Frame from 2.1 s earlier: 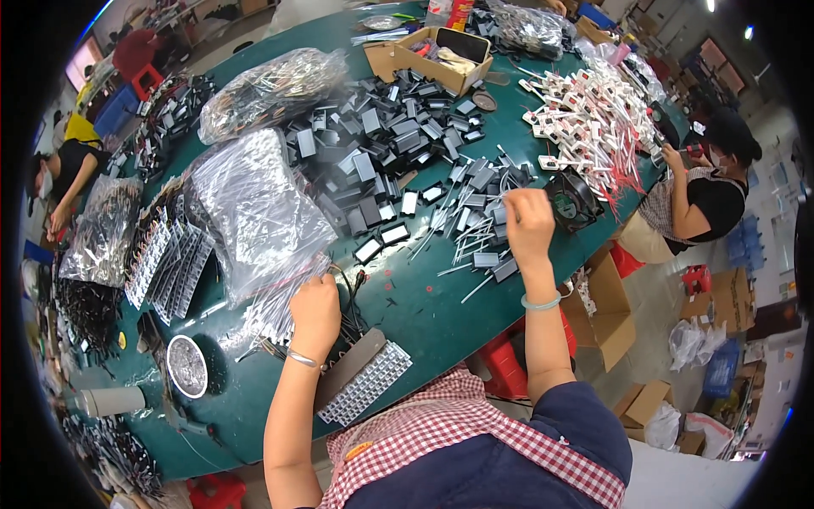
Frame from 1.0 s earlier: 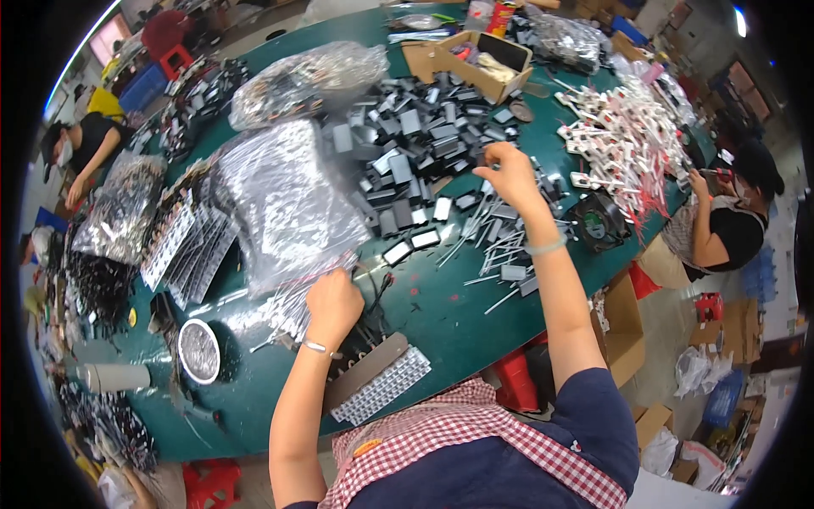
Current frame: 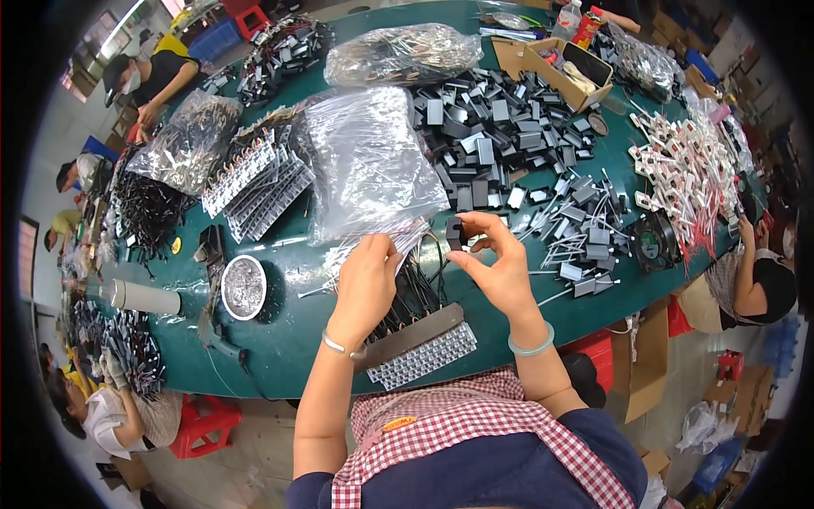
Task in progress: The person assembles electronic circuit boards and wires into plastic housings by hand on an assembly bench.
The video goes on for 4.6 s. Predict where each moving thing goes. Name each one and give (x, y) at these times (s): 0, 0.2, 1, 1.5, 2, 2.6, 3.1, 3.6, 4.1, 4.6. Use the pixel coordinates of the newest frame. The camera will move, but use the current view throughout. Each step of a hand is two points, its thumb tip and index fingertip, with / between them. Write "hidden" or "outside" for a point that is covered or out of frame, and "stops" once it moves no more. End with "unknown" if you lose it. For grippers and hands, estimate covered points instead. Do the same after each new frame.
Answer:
black plastic housing: (454, 234) (447, 232) (428, 252) (435, 254) (443, 251) (439, 259) (435, 260) (486, 240) (570, 214) hidden
thin white wire: (402, 258) (393, 254) (407, 250) (417, 256) (415, 260) (417, 268) (413, 268) (530, 225) hidden hidden
left hand: (394, 259)/(388, 255) (386, 257)/(391, 237) (401, 269)/(401, 256) (410, 272)/(409, 261) (404, 268)/(406, 265) (412, 273)/(411, 275) (413, 275)/(403, 276) (439, 272)/(430, 264) (397, 254)/(390, 247) (408, 259)/(402, 253)
right hand: (451, 256)/(460, 217) (442, 250)/(445, 215) (428, 214)/(438, 218) (428, 225)/(448, 220) (420, 238)/(448, 228) (421, 239)/(441, 231) (420, 265)/(428, 259) (563, 218)/(555, 219) (571, 223)/(578, 214) (542, 202)/(536, 183)

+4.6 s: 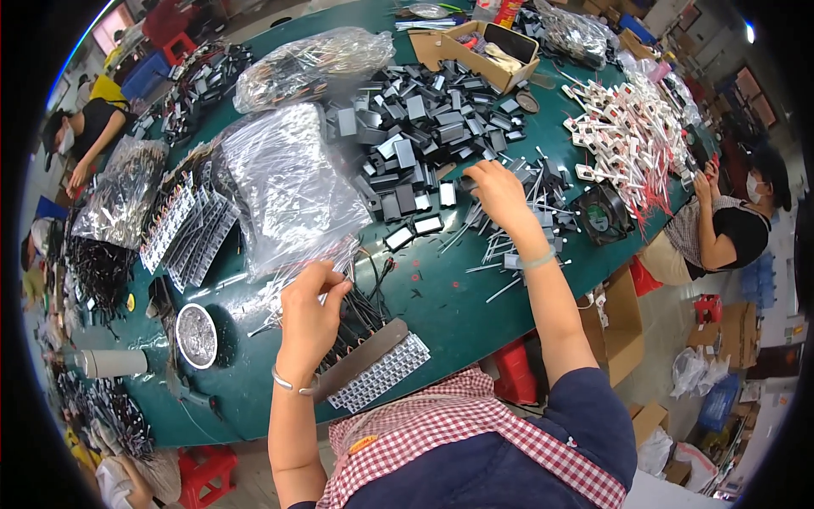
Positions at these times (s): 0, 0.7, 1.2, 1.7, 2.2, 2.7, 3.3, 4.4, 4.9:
black plastic housing: (468, 183) (367, 278) (368, 282) (369, 298) (380, 308) (511, 208) hidden hidden hidden
black plastic housing: hidden hidden hidden hidden hidden hidden (381, 201) (280, 229) (253, 163)
thin white wire: (341, 271) (350, 272) (349, 274) (358, 291) (369, 295) hidden hidden hidden hidden
thin white wire: hidden hidden hidden hidden hidden hidden (336, 264) (253, 261) (230, 263)
left hand: (342, 283)/(334, 278) (345, 281)/(343, 280) (345, 287)/(344, 284) (358, 300)/(354, 294) (362, 302)/(363, 304) (339, 277)/(328, 272) (334, 282)/(324, 280) (251, 281)/(251, 264) (237, 294)/(233, 281)
right hand: (476, 193)/(467, 176) (380, 286)/(361, 254) (387, 286)/(362, 259) (390, 302)/(360, 282) (384, 290)/(381, 285) (530, 206)/(533, 203) (383, 217)/(379, 186) (298, 220)/(280, 200) (267, 153)/(256, 163)

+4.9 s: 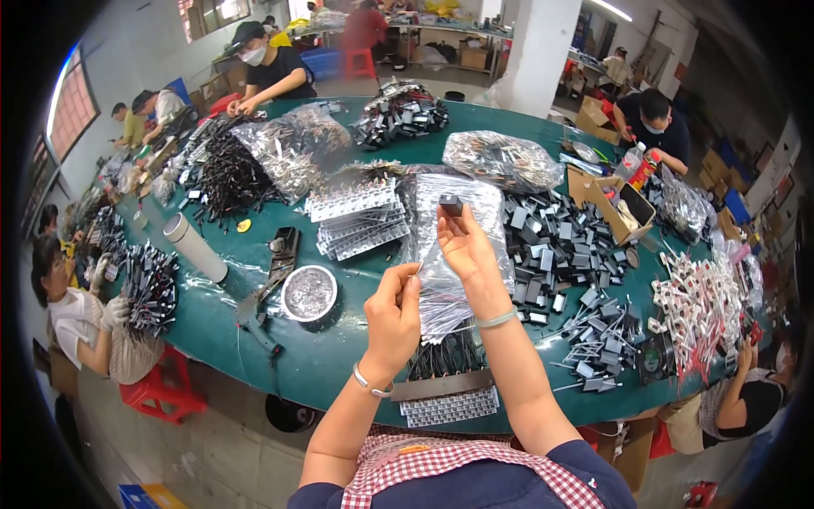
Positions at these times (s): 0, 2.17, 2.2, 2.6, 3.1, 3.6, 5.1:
black plastic housing: (450, 204) (463, 283) (464, 284) (458, 291) (471, 314) stops
thin white wire: (426, 256) (438, 287) (438, 288) (431, 292) (445, 311) (439, 316) (464, 332)
left hand: (416, 279)/(417, 269) (430, 295)/(434, 286) (430, 295)/(434, 286) (424, 300)/(426, 292) (440, 320)/(444, 316) (434, 317)/(440, 316) (468, 335)/(455, 334)
right hand: (466, 204)/(451, 205) (479, 285)/(475, 257) (479, 286)/(477, 258) (464, 302)/(473, 264) (476, 326)/(478, 292) (477, 325)/(482, 290) (472, 329)/(474, 326)

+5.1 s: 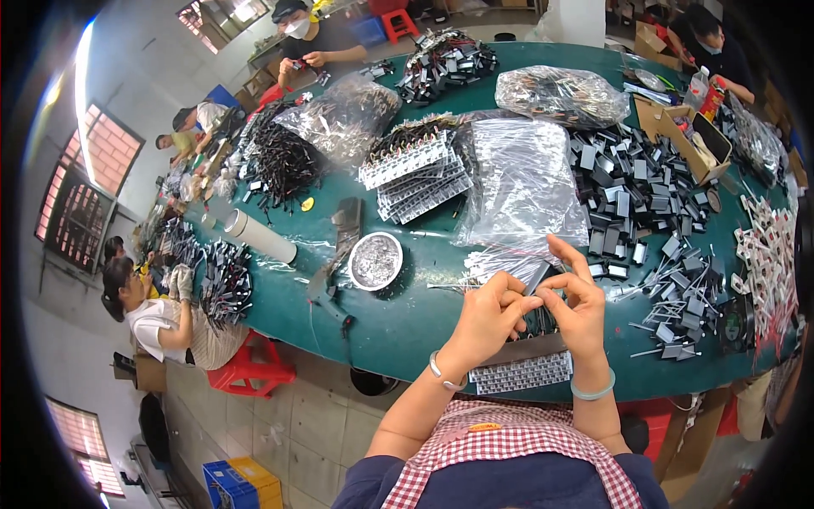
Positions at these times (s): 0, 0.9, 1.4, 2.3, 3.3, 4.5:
black plastic housing: (541, 277) (678, 289) hidden hidden hidden hidden
black plastic housing: hidden (612, 268) (612, 273) (578, 276) (563, 272) hidden
thin white wire: hidden hidden (532, 261) (569, 276) (558, 289) hidden
left hand: (537, 298)/(523, 297) (520, 280)/(516, 274) (523, 273)/(528, 260) (559, 291)/(564, 282) (557, 292)/(548, 288) (532, 272)/(525, 275)
right hand: (540, 292)/(542, 289) (670, 294)/(679, 285) (610, 282)/(615, 264) (600, 264)/(590, 261) (565, 287)/(569, 276) (628, 255)/(645, 248)

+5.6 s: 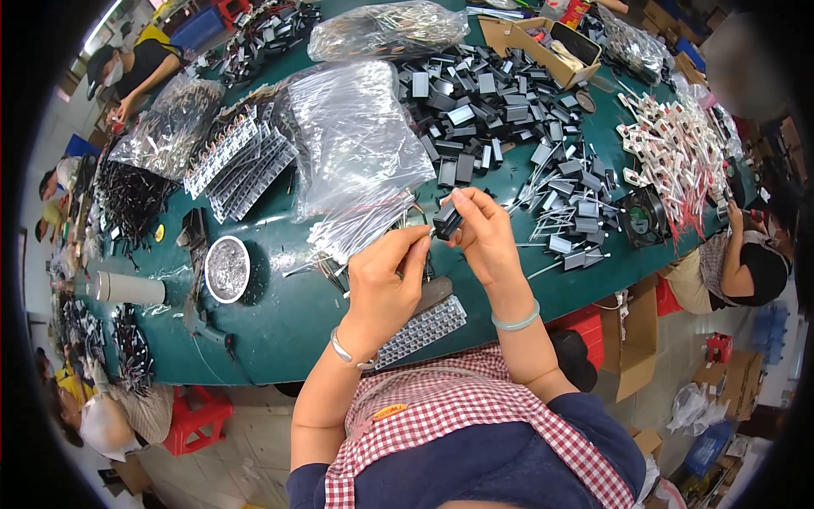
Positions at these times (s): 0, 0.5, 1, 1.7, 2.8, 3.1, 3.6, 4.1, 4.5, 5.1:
black plastic housing: (448, 223) (444, 226) (420, 218) (564, 197) hidden hidden hidden hidden hidden hidden
black plastic housing: (482, 171) (482, 171) (482, 171) (482, 171) (472, 203) (480, 204) (448, 198) (442, 226) (443, 233) (449, 230)
thin white wire: (431, 229) (426, 237) (413, 236) hidden hidden hidden hidden hidden hidden hidden
thin white wire: hidden hidden hidden hidden (400, 212) (402, 218) (432, 217) (433, 222) stops
left hand: (425, 242)/(427, 233) (423, 245)/(419, 240) (420, 239)/(408, 239) (378, 235)/(380, 225) (391, 224)/(391, 217) (392, 236)/(396, 224) (420, 232)/(423, 219) (422, 236)/(424, 223) stops
right hand: (458, 195)/(449, 202) (445, 210)/(448, 206) (423, 231)/(423, 230) (559, 195)/(564, 188) (472, 215)/(467, 195) (482, 217)/(478, 189) (445, 224)/(451, 182) (432, 250)/(441, 201) (449, 208)/(444, 205) (462, 198)/(451, 203)

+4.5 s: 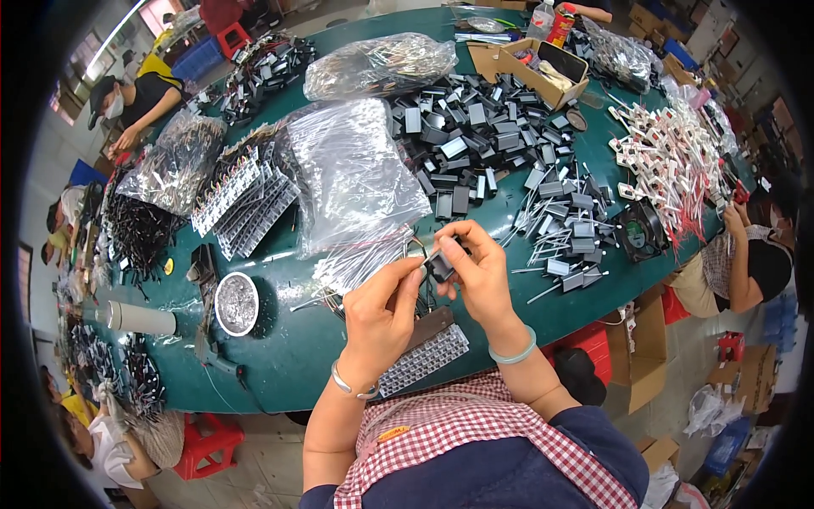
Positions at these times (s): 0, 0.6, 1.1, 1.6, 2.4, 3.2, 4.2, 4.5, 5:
black plastic housing: (440, 265) (446, 263) (444, 265) (420, 257) (557, 239) hidden hidden hidden hidden
black plastic housing: (448, 232) (448, 232) (448, 232) (448, 232) (448, 232) (444, 244) (443, 244) (445, 245) (422, 252)
thin white wire: (427, 258) (431, 258) (422, 270) (415, 270) hidden hidden hidden hidden hidden
thin white wire: hidden hidden hidden hidden hidden (400, 255) (426, 265) (428, 268) (419, 266)
left hand: (417, 273)/(418, 261) (420, 274)/(421, 262) (418, 277)/(418, 274) (421, 275)/(407, 281) (389, 269)/(382, 268) (394, 268)/(393, 260) (420, 274)/(418, 270) stops
right hand: (444, 241)/(440, 238) (455, 231)/(446, 236) (437, 257)/(434, 239) (423, 271)/(426, 266) (551, 240)/(555, 229) (443, 256)/(440, 231) (439, 242)/(448, 228) (433, 246)/(449, 227) (434, 259)/(443, 235)

